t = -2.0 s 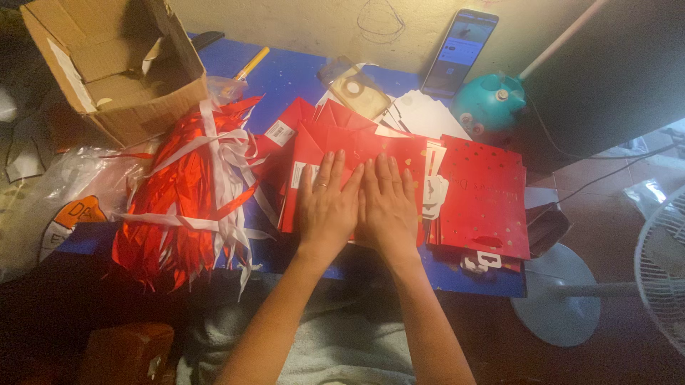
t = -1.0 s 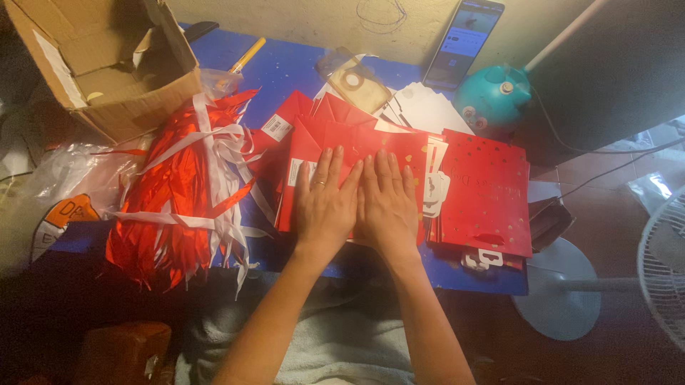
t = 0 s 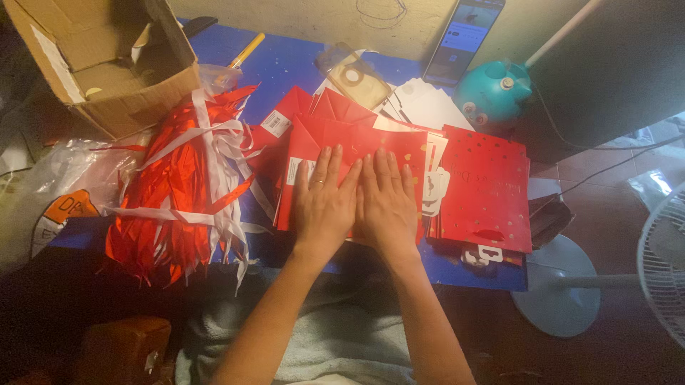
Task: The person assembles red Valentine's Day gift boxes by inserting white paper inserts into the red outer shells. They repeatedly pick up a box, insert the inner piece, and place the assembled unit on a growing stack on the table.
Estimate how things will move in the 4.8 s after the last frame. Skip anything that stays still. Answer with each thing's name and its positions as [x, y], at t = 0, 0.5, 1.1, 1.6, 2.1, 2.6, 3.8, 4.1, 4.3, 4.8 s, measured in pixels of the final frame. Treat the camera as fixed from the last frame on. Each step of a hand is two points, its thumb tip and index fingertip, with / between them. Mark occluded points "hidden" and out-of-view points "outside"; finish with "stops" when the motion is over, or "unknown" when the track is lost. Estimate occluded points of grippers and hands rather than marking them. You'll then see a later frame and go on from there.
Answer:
red gift bag with gold hearts: [358, 172] [358, 172] [353, 181] [329, 176] [319, 175] [340, 174] [386, 169] [401, 189] [404, 186] [403, 167]
left hand: [356, 188]/[357, 160] [356, 189]/[356, 163] [354, 204]/[358, 185] [396, 227]/[377, 174] [365, 241]/[370, 210] [344, 232]/[358, 203] [315, 83]/[306, 77] [329, 132]/[349, 119] [331, 146]/[357, 121] [330, 148]/[361, 103]
right hand: [361, 187]/[370, 157] [361, 190]/[369, 160] [420, 214]/[423, 187] [399, 232]/[406, 205] [394, 238]/[392, 217] [373, 247]/[366, 244] [543, 63]/[525, 79] [433, 116]/[441, 105] [421, 136]/[440, 119] [433, 131]/[442, 116]

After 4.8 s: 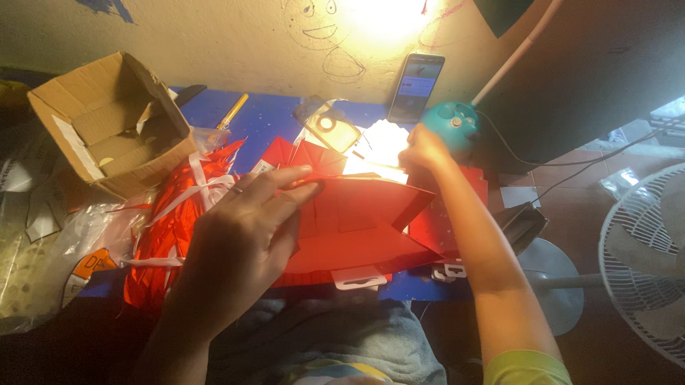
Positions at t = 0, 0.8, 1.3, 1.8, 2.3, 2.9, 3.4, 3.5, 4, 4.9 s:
red gift bag with gold hearts: [348, 227] [344, 239] [336, 235] [331, 240] [382, 243] [378, 214] [375, 222] [374, 221] [373, 221] [373, 232]
white card insert: hidden [389, 140] [455, 88] [373, 216] hidden hidden hidden hidden hidden hidden
left hand: [294, 217]/[313, 185] [289, 258]/[311, 180] [282, 244]/[310, 174] [269, 245]/[299, 180] [310, 254]/[346, 204] [281, 242]/[315, 184] [283, 246]/[317, 202] [283, 247]/[318, 204] [288, 254]/[321, 205] [310, 256]/[287, 202]
right hand: [404, 160]/[412, 146] [398, 151]/[403, 140] [498, 88]/[493, 85] [380, 226]/[373, 219] [362, 196]/[360, 173] [340, 161]/[330, 141] [324, 186]/[313, 167] [325, 187]/[313, 169] [326, 197]/[313, 181] [449, 179]/[425, 157]

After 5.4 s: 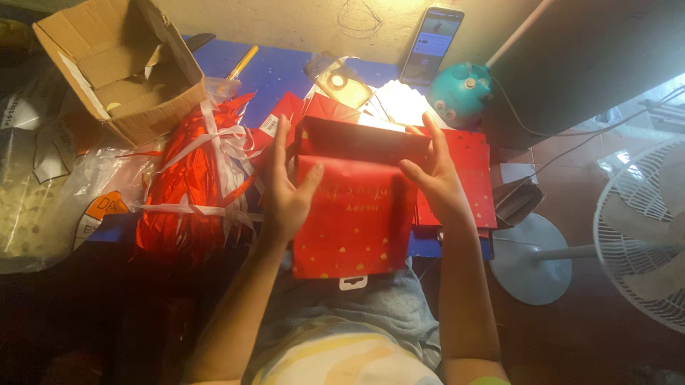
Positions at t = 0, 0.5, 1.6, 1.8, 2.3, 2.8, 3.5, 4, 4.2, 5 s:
red gift bag with gold hearts: [355, 201] [352, 199] [349, 199] [347, 198] [339, 176] [339, 176] [374, 190] [484, 191] [472, 194] [460, 189]
left hand: [319, 168]/[280, 120] [296, 179]/[310, 144] [361, 280]/[362, 214] [352, 279]/[360, 219] [362, 254]/[361, 210] [359, 261]/[373, 212] [376, 256]/[393, 236] [420, 267]/[433, 247] [417, 261]/[426, 240] [387, 245]/[375, 193]
right hand: [405, 163]/[423, 118] [402, 174]/[409, 139] [387, 219]/[396, 195] [393, 232]/[403, 210] [421, 234]/[428, 218] [401, 225]/[428, 202] [419, 230]/[408, 212] [522, 237]/[524, 232] [505, 236]/[505, 231] [438, 219]/[432, 213]

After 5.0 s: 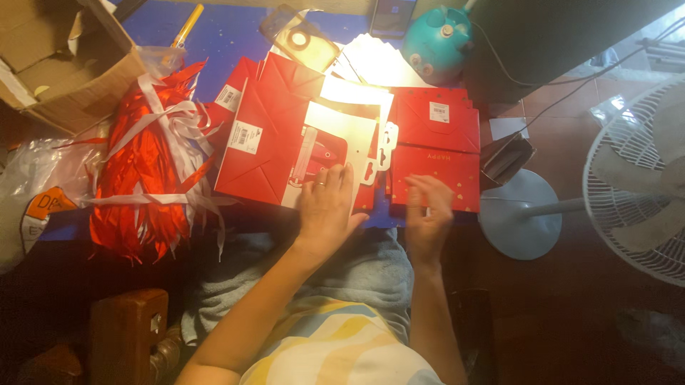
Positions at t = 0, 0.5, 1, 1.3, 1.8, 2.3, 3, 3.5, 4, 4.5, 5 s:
red and white gift bag with backpack print: [298, 150] [300, 149] [296, 134] [324, 156] [306, 156] [302, 144] [300, 153] [298, 157] [300, 162] [296, 159] [310, 162]
white card insert: hidden hidden hidden hidden hidden hidden [367, 64] [383, 42] [430, 110] [415, 121] [435, 193]
white card insert: hidden hidden hidden hidden hidden hidden hidden hidden [420, 116] [416, 122] [406, 140]
left hand: [365, 218]/[348, 165] [355, 209]/[337, 162] [326, 184]/[324, 178] [315, 189]/[320, 171] [230, 138]/[226, 113] [239, 140]/[239, 113] [230, 159]/[229, 99] [221, 163]/[223, 103] [218, 167]/[229, 104] [225, 175]/[220, 98] [239, 184]/[238, 107]
right hand: [415, 188]/[409, 181] [363, 200]/[359, 190] [345, 197]/[345, 191] [328, 195]/[332, 193] [328, 217]/[319, 206] [411, 76]/[412, 72] [385, 77]/[397, 56] [395, 21]/[406, 17] [444, 71]/[447, 77] [419, 125]/[425, 103] [425, 143]/[419, 125]

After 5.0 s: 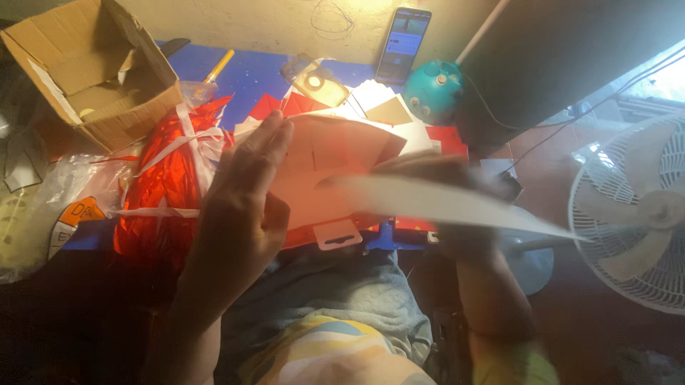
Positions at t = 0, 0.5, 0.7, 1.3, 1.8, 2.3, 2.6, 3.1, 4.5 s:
red and white gift bag with backpack print: [326, 180] [329, 162] [350, 177] [342, 166] [346, 172] [347, 168] [354, 170] [353, 186] [355, 171]
left hand: [272, 191]/[284, 124] [292, 189]/[306, 148] [305, 191]/[318, 160] [281, 175]/[292, 142] [274, 174]/[286, 140] [282, 172]/[295, 143] [280, 148]/[278, 123] [239, 155]/[275, 109] [265, 158]/[284, 163]
right hand: [430, 161]/[425, 147] [356, 195]/[359, 191] [328, 185]/[330, 179] [318, 182]/[315, 170] [298, 184]/[291, 169] [338, 198]/[321, 176] [524, 138]/[493, 87] [438, 156]/[392, 125] [407, 167]/[411, 138]

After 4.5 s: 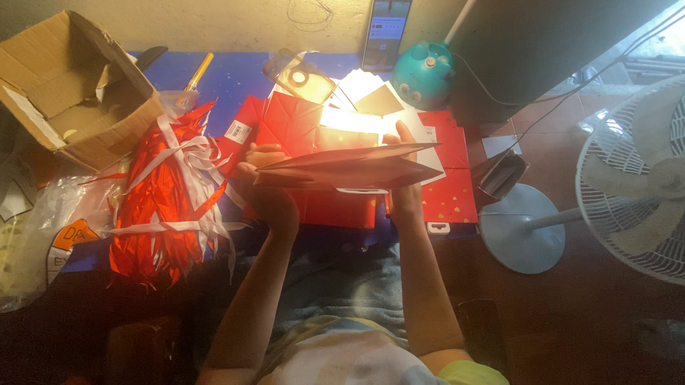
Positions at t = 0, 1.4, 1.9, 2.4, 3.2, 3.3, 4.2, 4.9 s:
red and white gift bag with backpack print: [345, 169] [484, 175] [482, 160] [503, 139] [425, 170] stops
red gift bag with gold hearts: [316, 166] [316, 166] [316, 166] [316, 166] [316, 166] [316, 166] [316, 166] [302, 166]
white card insert: [415, 147] [406, 143] [404, 141] [407, 109] [302, 158] [252, 158] [224, 194] [224, 194]
left hand: [251, 165]/[273, 168] [418, 171]/[416, 152] [416, 188]/[415, 153] [417, 129]/[415, 115] [298, 181]/[283, 150] [236, 202]/[214, 175] [325, 210]/[319, 184] [337, 234]/[337, 188]
right hand: [398, 160]/[402, 128] [525, 207]/[538, 174] [528, 183]/[539, 152] [544, 182]/[557, 158] [425, 166]/[421, 148] [397, 170]/[390, 156] [357, 202]/[358, 175] [357, 224]/[356, 202]

